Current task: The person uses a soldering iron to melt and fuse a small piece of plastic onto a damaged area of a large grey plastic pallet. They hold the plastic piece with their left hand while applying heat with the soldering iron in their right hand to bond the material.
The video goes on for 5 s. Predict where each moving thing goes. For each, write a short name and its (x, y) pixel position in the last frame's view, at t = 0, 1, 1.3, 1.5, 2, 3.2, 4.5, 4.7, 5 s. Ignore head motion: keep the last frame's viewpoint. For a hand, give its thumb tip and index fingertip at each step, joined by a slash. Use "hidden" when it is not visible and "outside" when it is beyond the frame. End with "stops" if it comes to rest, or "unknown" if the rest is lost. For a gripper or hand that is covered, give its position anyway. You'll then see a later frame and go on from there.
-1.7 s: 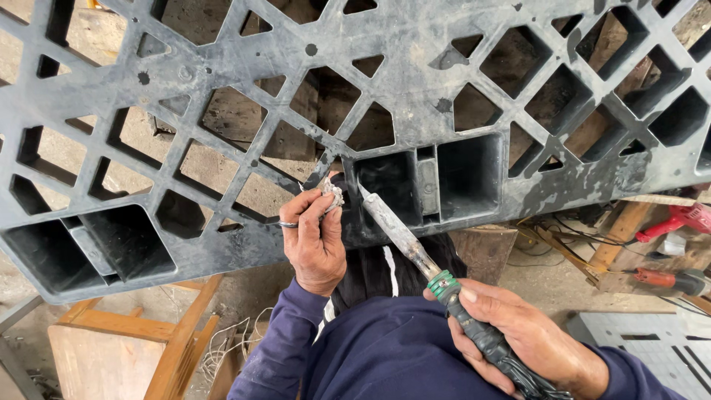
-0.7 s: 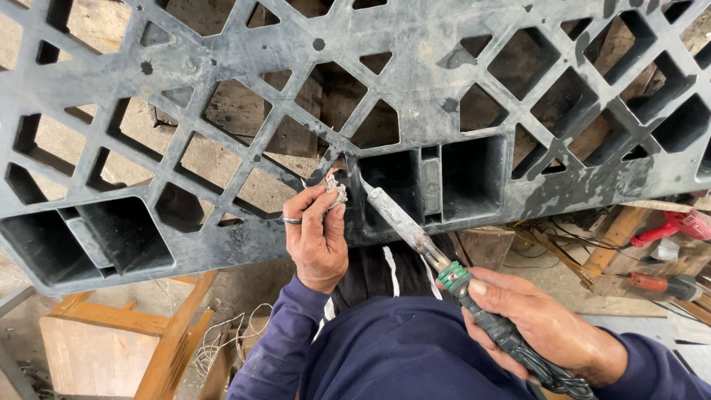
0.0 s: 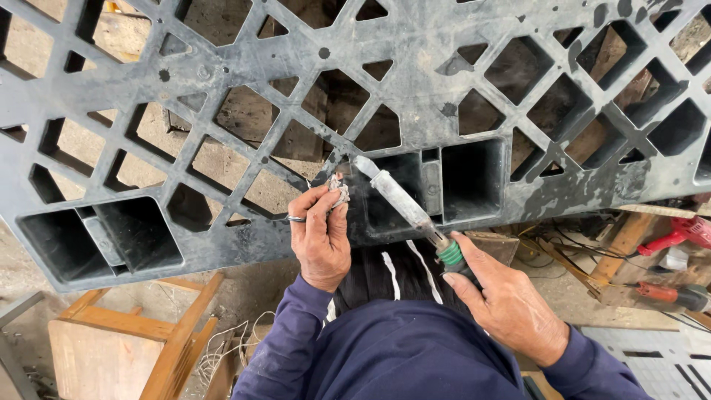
soldering iron with green and black handle: (438, 241) (448, 229) (436, 210) (419, 203) (399, 198) (499, 203) (392, 216) (393, 209) (391, 220)
right hand: (449, 278)/(455, 232) (528, 283)/(477, 231) (521, 262)/(462, 218) (506, 254)/(445, 210) (477, 242)/(425, 200) (578, 252)/(539, 191) (455, 191)/(428, 174) (456, 186)/(424, 166) (461, 199)/(404, 179)

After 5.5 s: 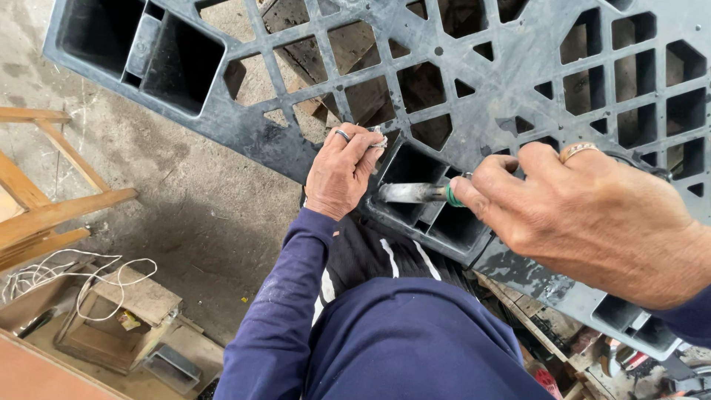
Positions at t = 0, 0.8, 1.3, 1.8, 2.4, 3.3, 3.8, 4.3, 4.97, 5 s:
soldering iron with green and black handle: (439, 193) (464, 153) (459, 148) (444, 162) (441, 147) (530, 241) (520, 253) (500, 222) (472, 194) (473, 195)
crumpled greyish-white rag: (378, 139) (376, 141) (372, 141) (370, 136) (366, 139) (362, 192) (359, 221) (379, 239) (395, 210) (397, 210)
left hand: (379, 150)/(377, 140) (376, 149)/(376, 138) (372, 148)/(371, 138) (370, 147)/(369, 136) (366, 146)/(366, 135) (395, 195)/(394, 184) (359, 224)/(351, 220) (377, 216)/(377, 209) (376, 194)/(389, 193) (377, 192)/(389, 192)
right hand: (503, 194)/(483, 159) (535, 154)/(504, 125) (528, 144)/(507, 115) (511, 156)/(479, 122) (510, 146)/(493, 104) (544, 287)/(572, 249) (506, 297)/(510, 268) (492, 263)/(496, 238) (482, 226)/(477, 202) (481, 226)/(476, 202)

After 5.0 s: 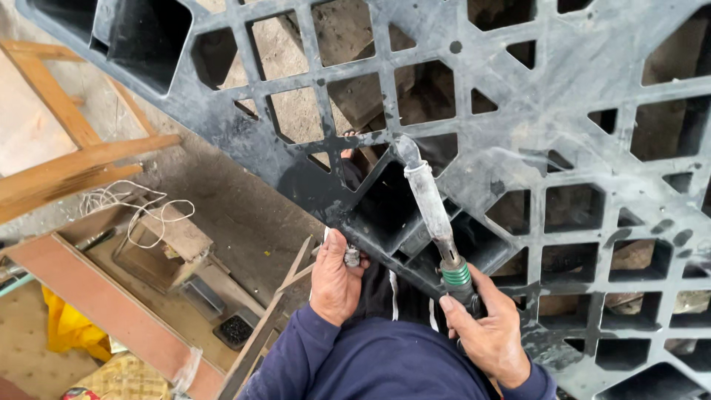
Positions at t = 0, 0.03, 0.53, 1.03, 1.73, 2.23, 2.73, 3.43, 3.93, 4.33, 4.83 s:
soldering iron with green and black handle: (449, 256) (450, 256) (454, 262) (439, 282) (332, 271) (369, 268) (528, 398) outside outside (450, 326) (403, 291)
crumpled greyish-white rag: (351, 257) (352, 257) (339, 258) hidden hidden (244, 329) hidden hidden hidden hidden hidden
large grey plastic lattice pallet: (455, 139) (455, 139) (450, 146) (397, 146) (419, 164) (307, 59) (505, 214) (550, 225) (499, 226) (400, 152) (218, 198)
left hand: (333, 236)/(350, 235) (333, 234)/(351, 233) (321, 225)/(342, 214) (294, 253)/(319, 245) (202, 173)/(239, 184) (259, 301)/(264, 285) outside/(479, 384) outside/(407, 391) (358, 395)/(359, 374) (265, 287)/(262, 264) (229, 287)/(250, 258)
right hand: (444, 300)/(454, 265) (444, 298)/(454, 264) (448, 309)/(457, 271) (428, 328)/(444, 291) (330, 323)/(345, 282) (358, 321)/(376, 277) outside/(506, 399) outside outside (411, 350)/(448, 340) (365, 320)/(399, 307)

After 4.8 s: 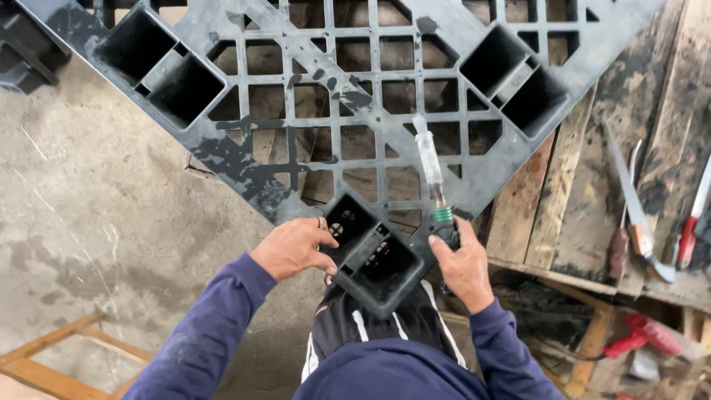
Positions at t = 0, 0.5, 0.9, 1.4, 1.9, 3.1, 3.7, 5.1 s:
soldering iron with green and black handle: (440, 202) (479, 208) (455, 179) (441, 193) (450, 220) (395, 239) stops
crumpled greyish-white rag: hidden (386, 145) (368, 122) stops
large grey plastic lattice pallet: (350, 100) (365, 108) (365, 108) (363, 126) (352, 126) (357, 135) stops
left hand: (335, 269)/(336, 245) (388, 153)/(384, 134) (325, 175)/(285, 152) (355, 271)/(354, 264) (342, 269)/(348, 261) (321, 255)/(343, 269) stops
right hand: (433, 238)/(445, 217) (473, 252)/(482, 226) (467, 217)/(464, 189) (469, 211)/(452, 185) (482, 231)/(455, 207) (425, 248)/(407, 228) (416, 245)/(398, 228) (416, 243)/(402, 228)

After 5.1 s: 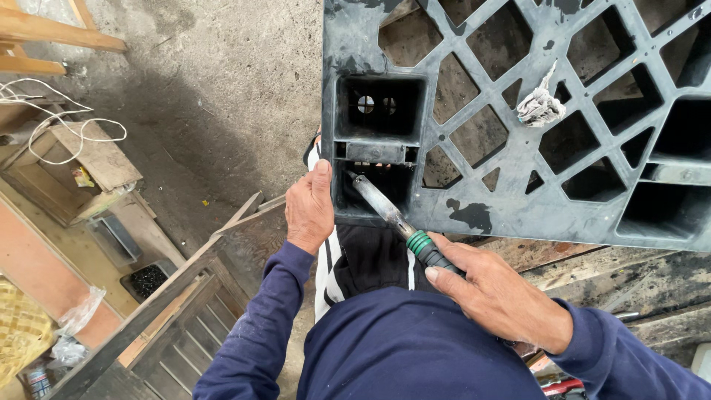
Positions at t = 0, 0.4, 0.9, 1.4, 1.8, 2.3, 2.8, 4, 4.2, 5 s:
soldering iron with green and black handle: (410, 234) (414, 235) (416, 237) (416, 237) (416, 236) (419, 236) (423, 236) (421, 237) (421, 238) (433, 241)
left hand: (323, 162)/(328, 187) (322, 163)/(326, 184) (324, 164)/(326, 186) (325, 163)/(325, 187) (327, 165)/(326, 186) (335, 160)/(327, 185) (332, 158)/(328, 184) (340, 156)/(327, 183) (340, 153)/(327, 182) (335, 159)/(328, 184)
right hand: (435, 272)/(427, 231) (436, 271)/(427, 230) (440, 274)/(433, 231) (441, 277)/(431, 235) (440, 274)/(435, 234) (448, 274)/(441, 229) (451, 274)/(439, 227) (444, 273)/(438, 230) (444, 273)/(440, 232) (465, 281)/(450, 238)

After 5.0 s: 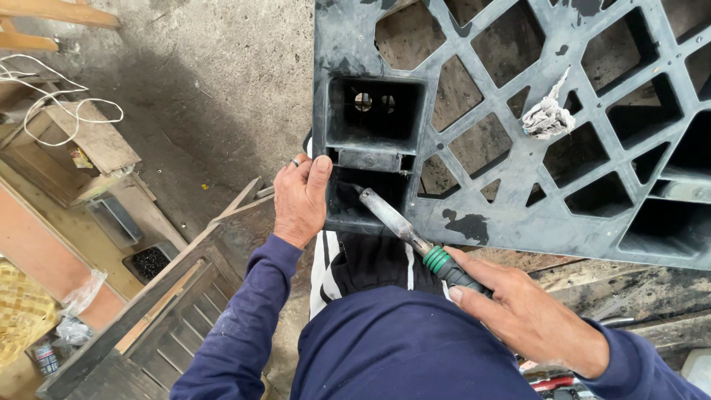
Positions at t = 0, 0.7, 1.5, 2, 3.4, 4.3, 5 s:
soldering iron with green and black handle: (425, 249) (443, 263) (436, 263) (424, 264) (418, 259) (392, 252) (384, 253)
left hand: (326, 159)/(320, 183) (306, 182)/(322, 209) (305, 184)/(321, 199) (308, 178)/(324, 187) (322, 150)/(323, 124) (309, 143)/(314, 119) (305, 141)/(313, 120)
right hand: (455, 294)/(443, 246) (485, 310)/(466, 267) (474, 305)/(453, 277) (465, 301)/(441, 274) (445, 294)/(421, 258) (417, 260)/(406, 295) (410, 255)/(409, 299)

